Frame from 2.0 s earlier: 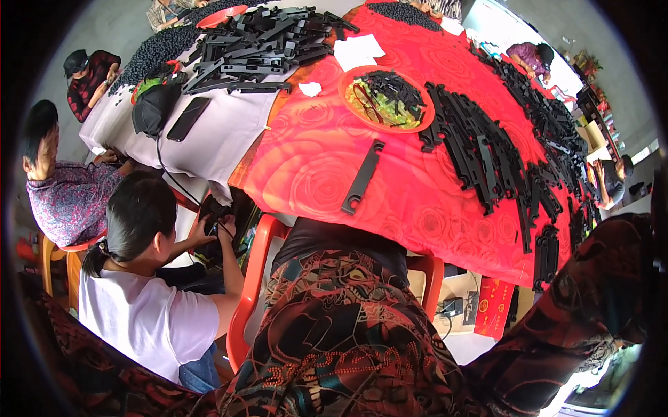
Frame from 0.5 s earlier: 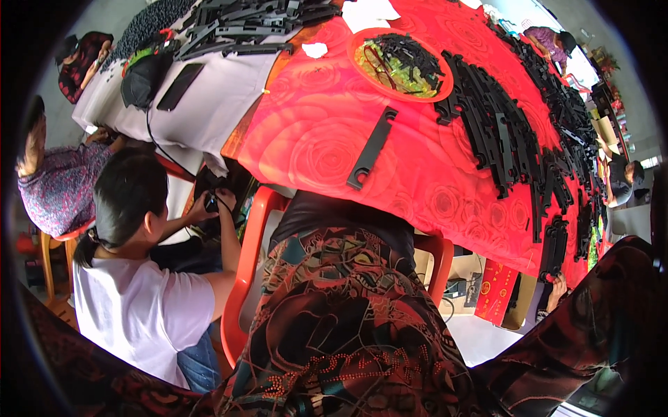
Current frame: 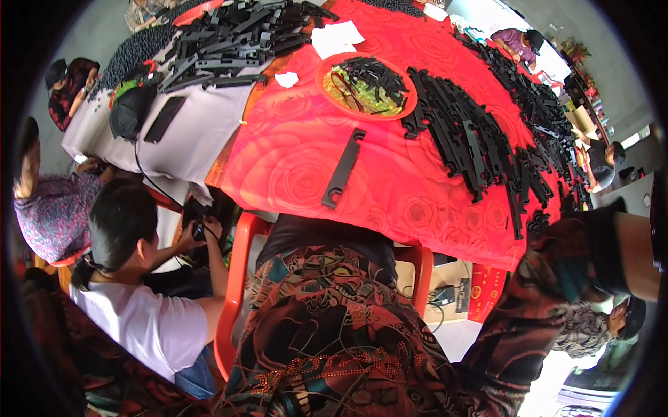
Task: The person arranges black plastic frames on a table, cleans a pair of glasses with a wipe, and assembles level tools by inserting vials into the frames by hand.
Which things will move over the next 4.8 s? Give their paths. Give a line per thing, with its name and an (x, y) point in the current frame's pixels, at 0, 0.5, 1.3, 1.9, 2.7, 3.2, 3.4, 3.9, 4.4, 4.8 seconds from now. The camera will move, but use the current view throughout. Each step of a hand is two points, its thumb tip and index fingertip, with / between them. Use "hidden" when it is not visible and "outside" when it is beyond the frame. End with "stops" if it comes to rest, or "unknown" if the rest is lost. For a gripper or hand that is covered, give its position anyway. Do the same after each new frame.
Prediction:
red-framed glasses: (347, 91) (347, 91) (347, 91) (347, 91) (347, 91) (347, 91) (347, 91) (347, 91) (347, 91) (359, 98)

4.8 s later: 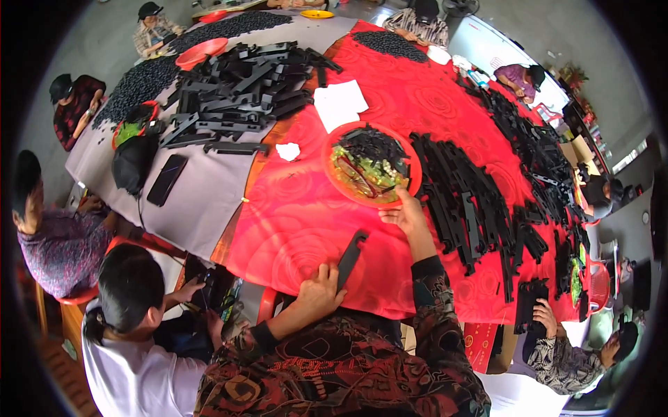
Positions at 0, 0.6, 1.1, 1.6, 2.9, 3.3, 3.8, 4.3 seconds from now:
red bowl of vials and small parts: (373, 165) (391, 151) (384, 130) stops
black plastic frame: (348, 262) (348, 262) (348, 262) (366, 243) (365, 249) stops
red-framed glasses: (356, 176) (375, 161) (370, 135) stops
left hand: (346, 291)/(333, 261) (340, 305)/(328, 276) (337, 311)/(329, 284) (362, 263)/(345, 256) (222, 255)/(210, 261) (329, 188)/(312, 168) (329, 189)/(312, 167) unknown
right hand: (398, 186)/(389, 195) (418, 178)/(411, 180) (411, 153)/(401, 161) (371, 255)/(371, 242) (348, 313)/(349, 311) (347, 314)/(348, 311) (321, 175)/(324, 176) (295, 143)/(304, 123)

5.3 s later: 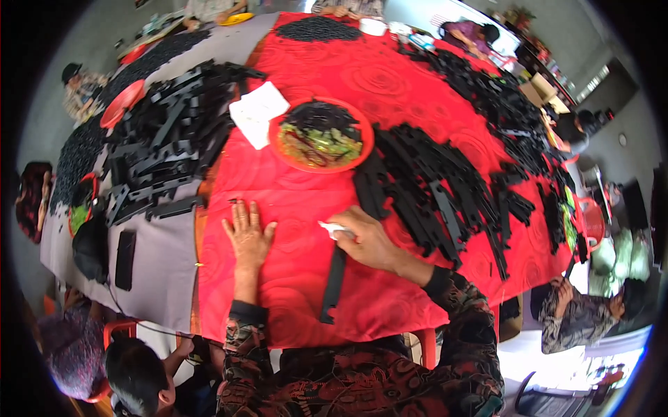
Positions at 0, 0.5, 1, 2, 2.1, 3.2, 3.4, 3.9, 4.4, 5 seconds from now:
crumpled white wipe: (333, 229) (481, 222) (486, 195) hidden hidden hidden hidden (468, 194) hidden hidden
black plastic frame: (335, 277) (335, 277) (342, 237) (354, 211) (355, 211) (346, 207) stops
pile of black plastic frames: (428, 188) (428, 188) (422, 189) (404, 198) (404, 199) (410, 208) stops
bunch of black plastic frames: hidden hidden (495, 217) (495, 217) (495, 217) (494, 215) (490, 209) (460, 180) (448, 192) hidden
left hand: (275, 224)/(252, 201) (314, 247)/(288, 226) (343, 225)/(329, 212) (359, 191)/(344, 185) (359, 190)/(344, 184) (336, 205)/(321, 198) (331, 210)/(315, 200) (310, 207)/(308, 207) (317, 207)/(315, 207) (319, 208)/(316, 207)
right hand: (339, 234)/(332, 220) (478, 223)/(482, 216) (479, 194)/(479, 198) (456, 174)/(458, 172) (456, 174)/(458, 173) (492, 220)/(501, 214) (484, 222)/(500, 211) (459, 195)/(473, 180) (447, 193)/(453, 192) (487, 285)/(486, 275)

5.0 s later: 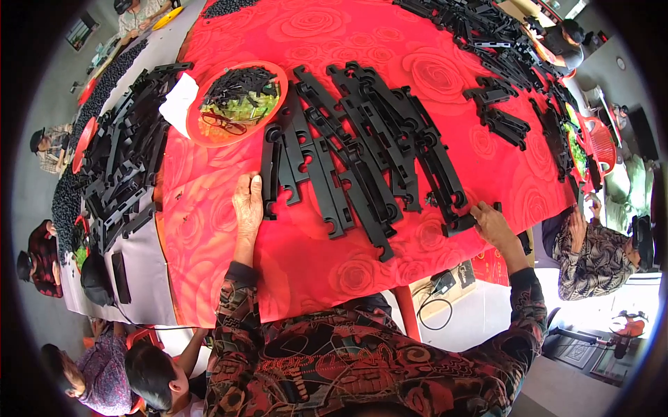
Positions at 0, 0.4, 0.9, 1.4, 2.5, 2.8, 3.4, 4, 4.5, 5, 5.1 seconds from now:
black plastic frame: (470, 220) (442, 162) (376, 160) hidden hidden hidden hidden hidden hidden hidden hidden
bunch of black plastic frames: (505, 126) (505, 126) (505, 126) (495, 126) (499, 127) (499, 132) (494, 155) (415, 116) (377, 125) hidden hidden
left hand: (255, 177)/(255, 175) (253, 179)/(253, 177) (245, 183)/(247, 182) (246, 189)/(247, 190) (262, 182)/(258, 181) (265, 179)/(263, 180) (257, 184)/(257, 186) (252, 184)/(254, 185) (252, 185)/(253, 185) (263, 190)/(261, 188) (262, 189)/(261, 186)
right hand: (479, 224)/(475, 212) (455, 187)/(460, 167) (432, 121)/(432, 110) (498, 135)/(498, 112) (498, 135)/(507, 110) (497, 141)/(501, 131) (488, 145)/(496, 140) (411, 99)/(424, 98) (451, 76)/(461, 76) (478, 86)/(498, 101) (478, 88)/(500, 99)

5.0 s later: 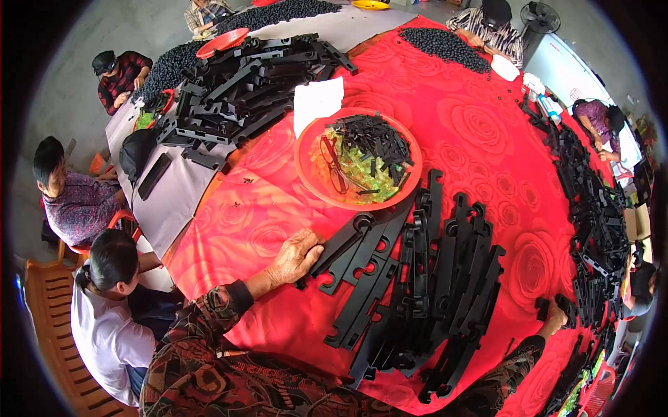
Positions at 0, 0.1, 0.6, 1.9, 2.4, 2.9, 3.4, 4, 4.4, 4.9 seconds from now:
black plastic frame: (336, 248) (336, 248) (336, 248) (336, 248) (336, 248) (336, 248) (354, 244) stops
bunch of black plastic frames: (556, 310) (556, 310) (558, 321) (567, 309) (566, 310) (518, 254) hidden hidden hidden hidden
left hand: (320, 249)/(320, 244) (320, 248)/(322, 243) (329, 246)/(329, 242) (302, 241)/(302, 242) (314, 247)/(315, 246) (320, 243)/(319, 241) (356, 256)/(347, 231) (361, 270)/(359, 238) (364, 258)/(359, 225) (324, 357)/(352, 334)
right hand: (554, 296)/(557, 319) (553, 298)/(559, 319) (537, 327)/(542, 331) (552, 302)/(563, 290) (554, 302)/(557, 294) (500, 289)/(513, 271) (437, 312)/(425, 287) (515, 335)/(513, 338) (482, 324)/(470, 326) (331, 369)/(373, 314)

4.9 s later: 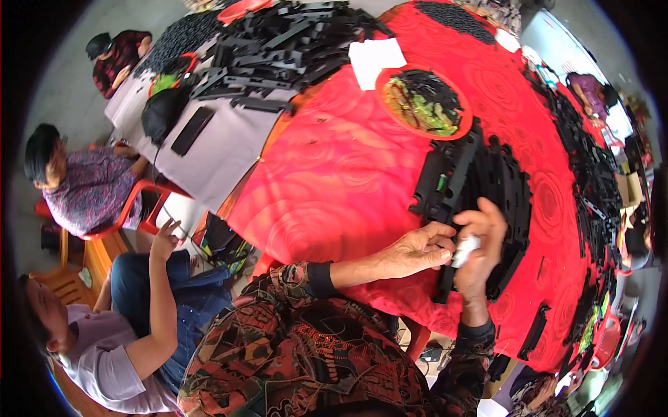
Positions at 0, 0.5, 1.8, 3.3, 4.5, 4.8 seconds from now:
red bowl of vials and small parts: (424, 102) (424, 102) (424, 102) (385, 128) (383, 142) (383, 142)
crumpled white wipe: (466, 250) (386, 245) (540, 264) (520, 274) stops
red-framed glasses: (405, 106) (405, 106) (405, 106) (367, 144) (358, 148) (362, 151)
left hand: (446, 251)/(454, 234) (398, 245)/(401, 234) (329, 290)/(340, 256) (324, 264)/(327, 230) (324, 156)/(319, 148) (317, 161)/(314, 152)
right hand: (478, 239)/(481, 202) (386, 254)/(405, 217) (537, 258)/(543, 259) (405, 165)/(398, 164) (378, 168)/(386, 166) (379, 169)/(384, 160)

